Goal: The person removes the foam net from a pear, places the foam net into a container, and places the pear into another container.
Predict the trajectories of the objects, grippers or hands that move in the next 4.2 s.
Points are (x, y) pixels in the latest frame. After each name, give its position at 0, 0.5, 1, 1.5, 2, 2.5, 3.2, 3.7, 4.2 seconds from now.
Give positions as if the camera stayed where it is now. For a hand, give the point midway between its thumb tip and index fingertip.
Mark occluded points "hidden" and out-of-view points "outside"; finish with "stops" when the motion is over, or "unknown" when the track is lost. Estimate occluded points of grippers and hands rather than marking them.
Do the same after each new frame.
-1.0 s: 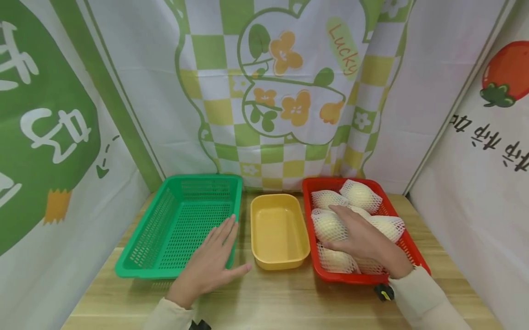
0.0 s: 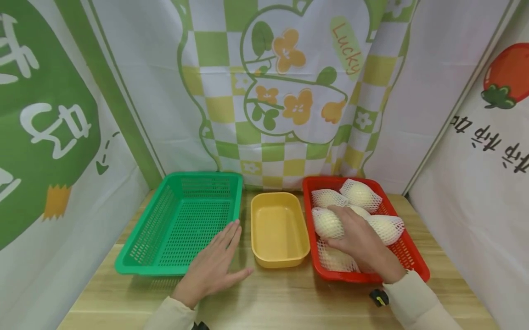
yellow-green pear: (330, 224) (326, 220) (294, 265) (278, 297) (277, 303) (279, 302) (281, 300) stops
white foam net: (328, 223) (324, 220) (292, 264) (277, 297) (275, 303) (279, 302) (281, 299) stops
left hand: (239, 245) (240, 245) (239, 245) (238, 245) (252, 264) (248, 299) (260, 289) (270, 290) (270, 293)
right hand: (317, 221) (312, 219) (280, 263) (264, 294) (264, 298) (271, 298) (270, 294) stops

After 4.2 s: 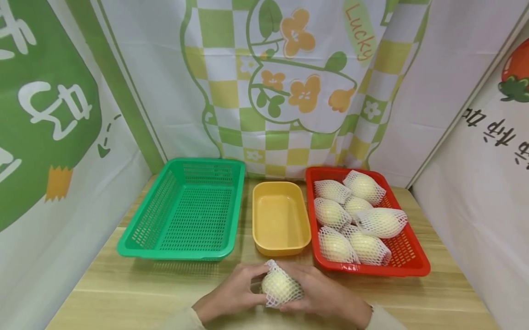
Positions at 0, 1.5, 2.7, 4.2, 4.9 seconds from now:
yellow-green pear: (279, 286) (250, 285) stops
white foam net: (283, 285) (283, 286) (286, 214) (282, 230) (282, 230)
left hand: (269, 281) (252, 282) stops
right hand: (268, 280) (282, 284) (281, 214) (270, 214) (295, 224)

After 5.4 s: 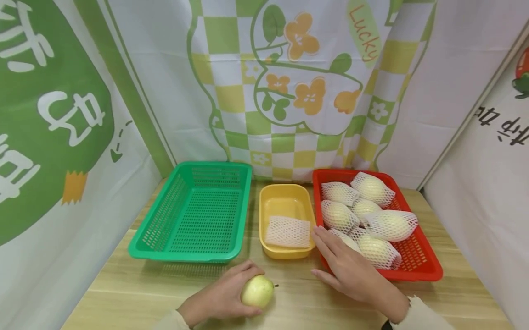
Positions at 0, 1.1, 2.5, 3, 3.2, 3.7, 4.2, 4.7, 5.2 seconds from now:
yellow-green pear: (257, 291) (233, 251) (222, 238) (223, 240) (223, 240) (217, 240) stops
left hand: (257, 291) (236, 248) (220, 237) (220, 238) (221, 236) (236, 218) (249, 239) (248, 245) (248, 245)

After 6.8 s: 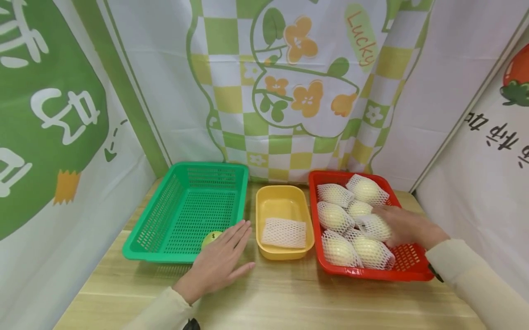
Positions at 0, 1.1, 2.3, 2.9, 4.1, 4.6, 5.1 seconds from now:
yellow-green pear: (377, 226) (343, 231) (282, 286) (281, 288) (289, 292) stops
white foam net: (374, 226) (338, 231) (277, 286) (277, 288) (290, 290) stops
right hand: (368, 225) (336, 228) (279, 284) (278, 290) (285, 286) (279, 285) (280, 286)

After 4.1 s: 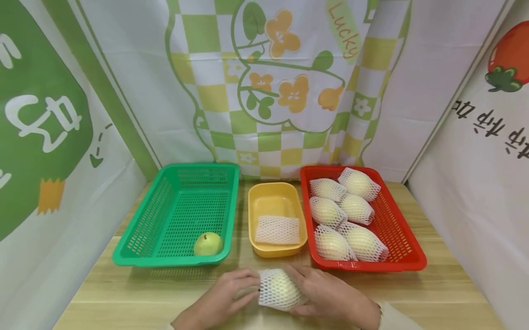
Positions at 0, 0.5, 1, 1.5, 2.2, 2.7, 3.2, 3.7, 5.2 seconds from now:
yellow-green pear: (281, 290) (279, 289) (278, 289) (273, 289) (256, 286) (247, 287) stops
white foam net: (279, 289) (277, 288) (277, 289) (277, 290) (272, 286) (280, 282) (288, 249) (276, 218) (274, 231)
left hand: (255, 287) (272, 288) (271, 288) (265, 286) (256, 282) (248, 283) stops
right hand: (279, 284) (273, 284) (273, 284) (270, 285) (276, 289) (283, 279) (291, 246) (282, 215) (270, 223)

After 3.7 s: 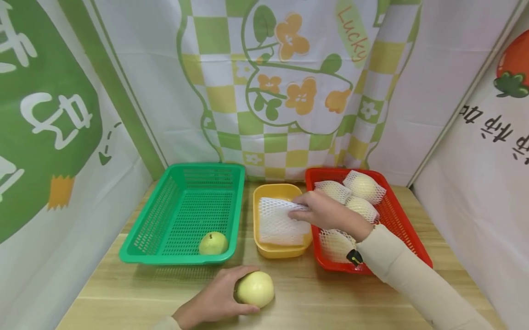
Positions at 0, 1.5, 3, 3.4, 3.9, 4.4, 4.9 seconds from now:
yellow-green pear: (255, 290) (255, 290) (255, 290) (250, 289) (212, 262) (181, 237) (184, 239)
white foam net: (282, 218) (279, 232) (283, 227) stops
left hand: (254, 285) (254, 285) (254, 286) (249, 286) (213, 261) (183, 236) (183, 241)
right hand: (288, 215) (275, 224) (295, 245) stops

